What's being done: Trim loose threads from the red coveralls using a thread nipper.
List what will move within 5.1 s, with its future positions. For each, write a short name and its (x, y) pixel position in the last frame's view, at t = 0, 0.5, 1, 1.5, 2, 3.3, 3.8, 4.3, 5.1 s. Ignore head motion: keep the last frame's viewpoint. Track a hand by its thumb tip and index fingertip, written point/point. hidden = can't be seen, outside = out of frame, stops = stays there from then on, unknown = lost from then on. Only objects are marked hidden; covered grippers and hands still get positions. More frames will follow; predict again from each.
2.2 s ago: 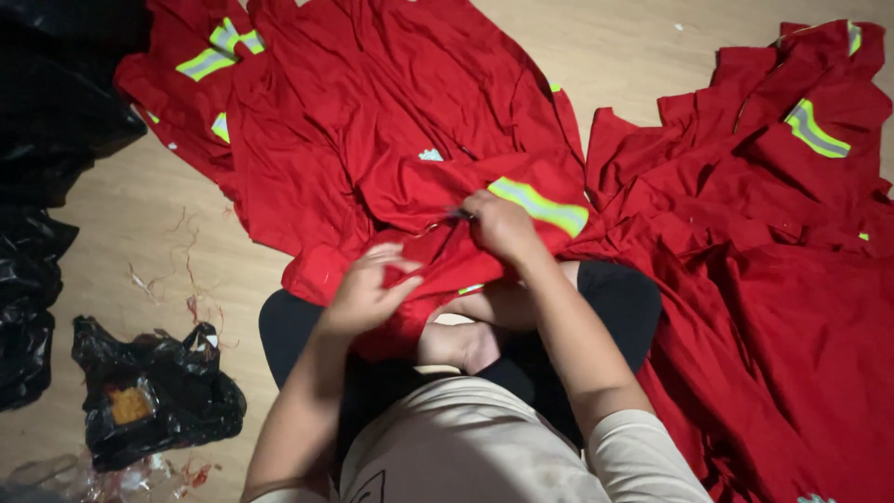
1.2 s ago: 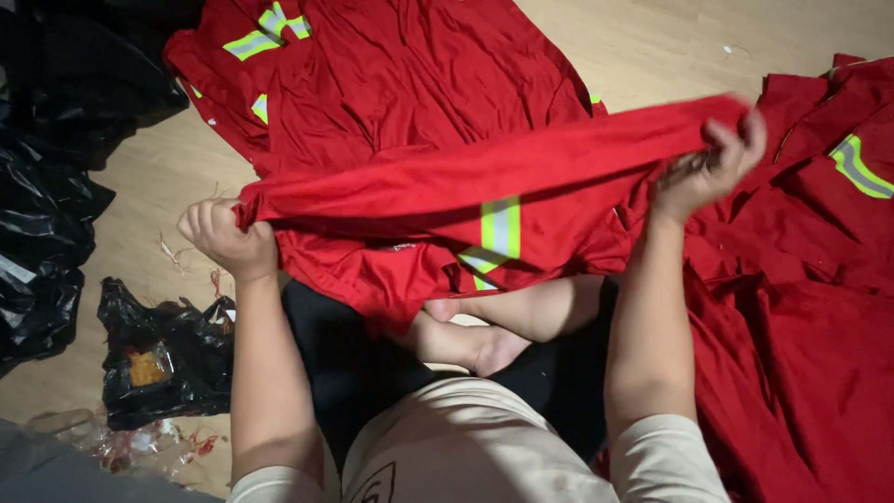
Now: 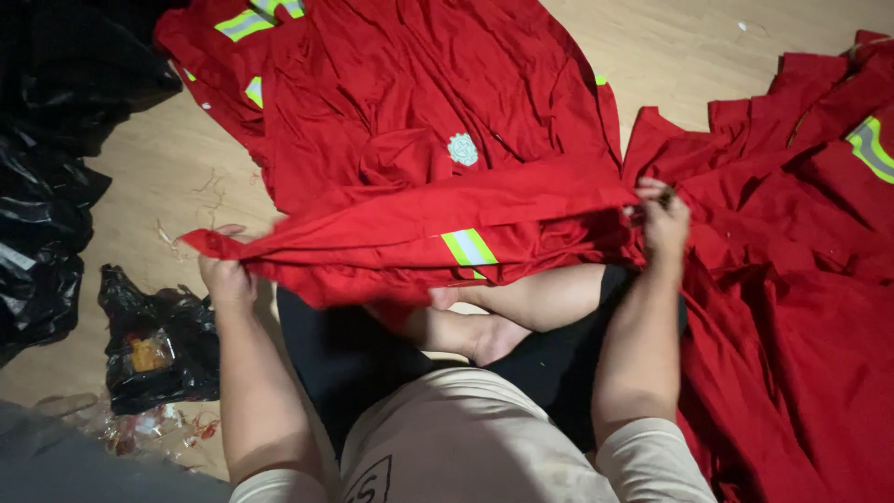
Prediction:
red coverall with reflective stripes: (433, 238) (440, 253) (445, 242) (438, 240) (441, 226) outside outside outside (853, 466)
black thread nipper: (662, 198) (694, 199) (699, 199) (667, 198) (432, 279) hidden hidden outside outside
left hand: (243, 232)/(237, 230) (277, 229)/(271, 231) (249, 237)/(248, 244) (263, 230)/(221, 235) (346, 201)/(374, 194) (654, 285)/(678, 286) (734, 331)/(731, 323) (735, 379)/(732, 341) outside
right hand: (639, 200)/(636, 194) (671, 200)/(671, 191) (685, 190)/(687, 185) (660, 196)/(671, 173) (403, 295)/(419, 245) unknown

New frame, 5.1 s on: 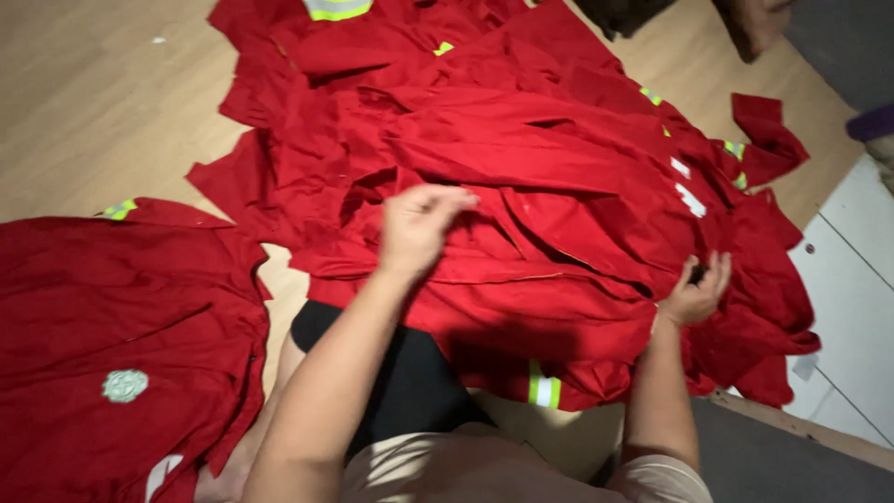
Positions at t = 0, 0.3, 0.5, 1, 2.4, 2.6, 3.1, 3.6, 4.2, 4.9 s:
red coverall with reflective stripes: (538, 231) (538, 235) (538, 250) (529, 256) (266, 349) stops
red coverall with round badge: (112, 349) (112, 349) (112, 349) (112, 349) (112, 349) outside outside outside outside outside
black thread nipper: (697, 272) (695, 273) (703, 276) (585, 285) hidden hidden hidden (195, 498) (168, 405) (242, 429)
left hand: (465, 197)/(469, 193) (482, 231)/(487, 211) (549, 243)/(563, 232) (521, 272)/(524, 275) (209, 459)/(163, 452) (192, 443)/(193, 440) outside (281, 502)/(251, 464) (307, 462)/(308, 439) (204, 493)/(171, 480)
right hand: (695, 256)/(716, 250) (695, 255)/(715, 252) (695, 264)/(719, 257) (587, 296)/(596, 259) (433, 234)/(411, 217) (329, 300)/(313, 283) (253, 408)/(240, 401) outside (169, 415)/(173, 409) (199, 455)/(172, 453)

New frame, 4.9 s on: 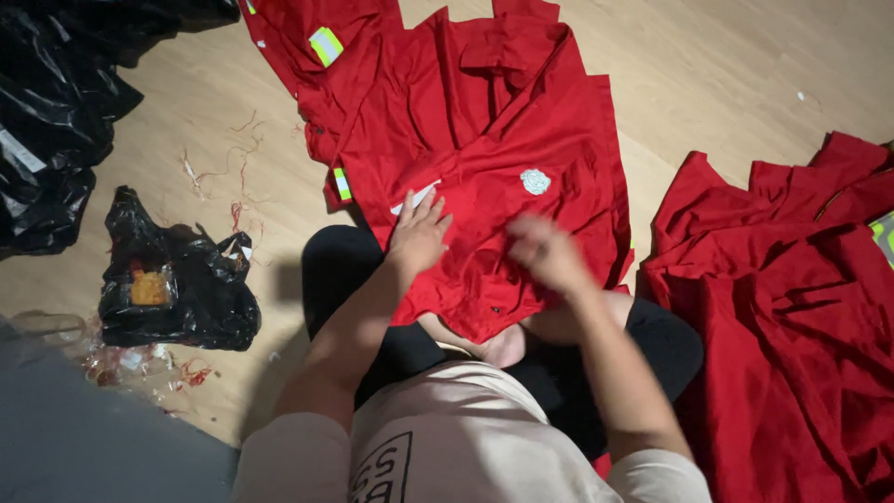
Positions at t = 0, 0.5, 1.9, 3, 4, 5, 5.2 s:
black thread nipper: (489, 257) (490, 312) (491, 329) (563, 238) (621, 245) (578, 245) (571, 241)
left hand: (447, 247)/(450, 216) (472, 215)/(474, 210) (521, 179)/(518, 184) (463, 145)/(467, 142) (470, 207)/(472, 207) (430, 159)/(432, 157) (409, 171)/(407, 168)
right hand: (512, 250)/(509, 228) (496, 320)/(488, 313) (494, 336)/(494, 335) (546, 237)/(547, 236) (611, 236)/(609, 239) (562, 236)/(570, 240) (559, 237)/(566, 239)

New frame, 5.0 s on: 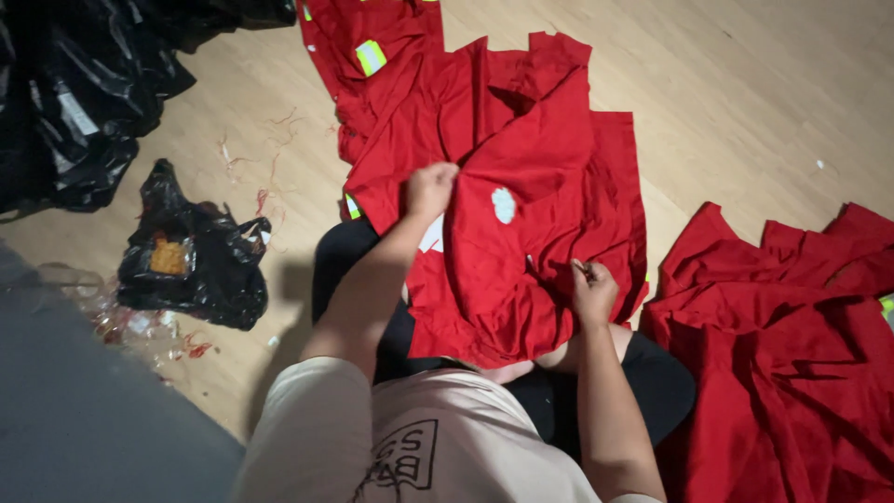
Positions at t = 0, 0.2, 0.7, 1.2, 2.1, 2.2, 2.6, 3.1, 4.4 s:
black thread nipper: (587, 272) (580, 267) (572, 275) (568, 279) (571, 274) (571, 276) (571, 275) (569, 277) (644, 266)
left hand: (454, 170)/(456, 168) (432, 177)/(430, 175) (440, 219)/(439, 209) (461, 193)/(461, 192) (466, 204)/(466, 202) (462, 201)/(460, 199) (437, 188)/(444, 188) (471, 199)/(474, 196) (416, 168)/(420, 160)
right hand: (571, 261)/(579, 266) (568, 262)/(575, 265) (560, 273)/(570, 272) (558, 281)/(568, 278) (563, 278)/(569, 273) (564, 279)/(571, 273) (562, 280)/(570, 272) (562, 281)/(569, 274) (630, 264)/(645, 259)

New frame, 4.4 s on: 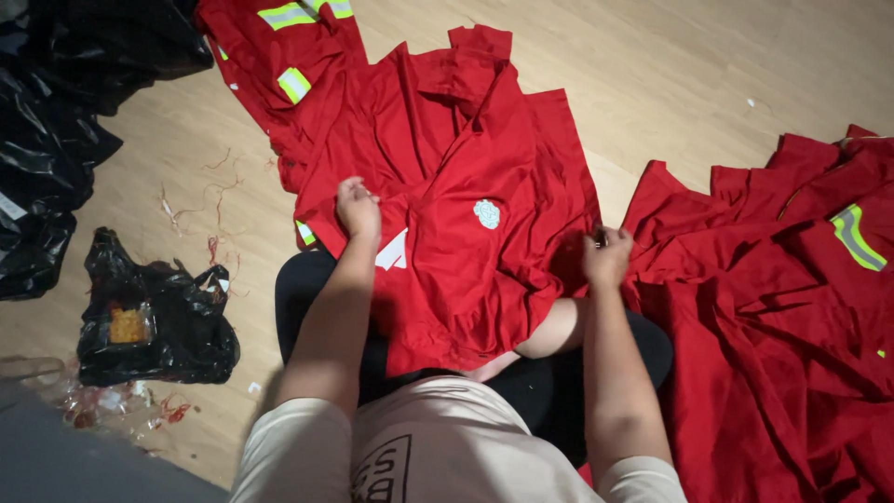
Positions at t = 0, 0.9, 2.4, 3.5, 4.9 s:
red coverall with round badge: (468, 238) (438, 197) stops
black thread nipper: (599, 238) (672, 272) (545, 244) (552, 278) (578, 248)
left hand: (359, 189)/(362, 180) (235, 185)/(217, 193) (510, 254)/(501, 227) (498, 256)/(496, 249) (507, 228)/(516, 229)
right hand: (586, 238)/(600, 231) (649, 261)/(657, 257) (521, 239)/(525, 228) (541, 283)/(541, 279) (553, 264)/(554, 237)

